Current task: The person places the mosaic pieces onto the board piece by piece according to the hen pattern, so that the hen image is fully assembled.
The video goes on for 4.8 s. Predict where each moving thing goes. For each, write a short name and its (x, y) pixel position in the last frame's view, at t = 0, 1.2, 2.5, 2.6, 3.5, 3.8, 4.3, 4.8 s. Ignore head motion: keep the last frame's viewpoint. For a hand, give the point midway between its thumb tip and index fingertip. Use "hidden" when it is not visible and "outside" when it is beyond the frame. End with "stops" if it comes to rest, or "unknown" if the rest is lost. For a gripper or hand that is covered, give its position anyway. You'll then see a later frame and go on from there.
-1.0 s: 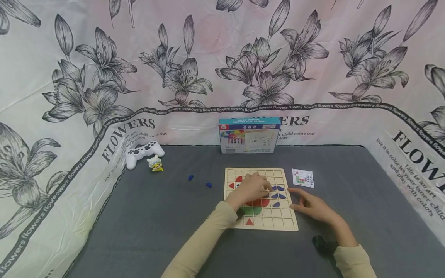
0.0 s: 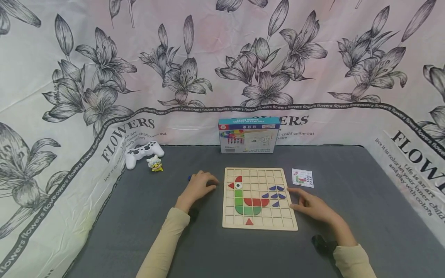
blue semicircle mosaic piece: (189, 178) (188, 177) (233, 183) (236, 184) (267, 195) (275, 198) (285, 202) (284, 204)
left hand: (221, 184) (193, 178) (238, 185) (242, 185) (272, 197) (280, 200) (288, 203) (288, 205)

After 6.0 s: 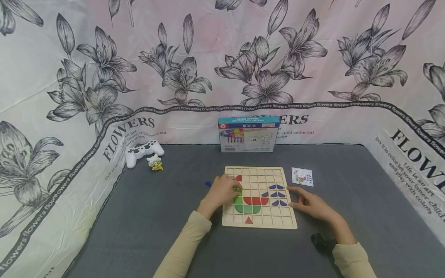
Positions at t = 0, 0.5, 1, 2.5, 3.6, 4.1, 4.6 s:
blue semicircle mosaic piece: (208, 184) (208, 184) (208, 184) (229, 185) (278, 206) (285, 209) (285, 210)
left hand: (245, 190) (222, 189) (210, 188) (234, 185) (282, 207) (291, 210) (289, 211)

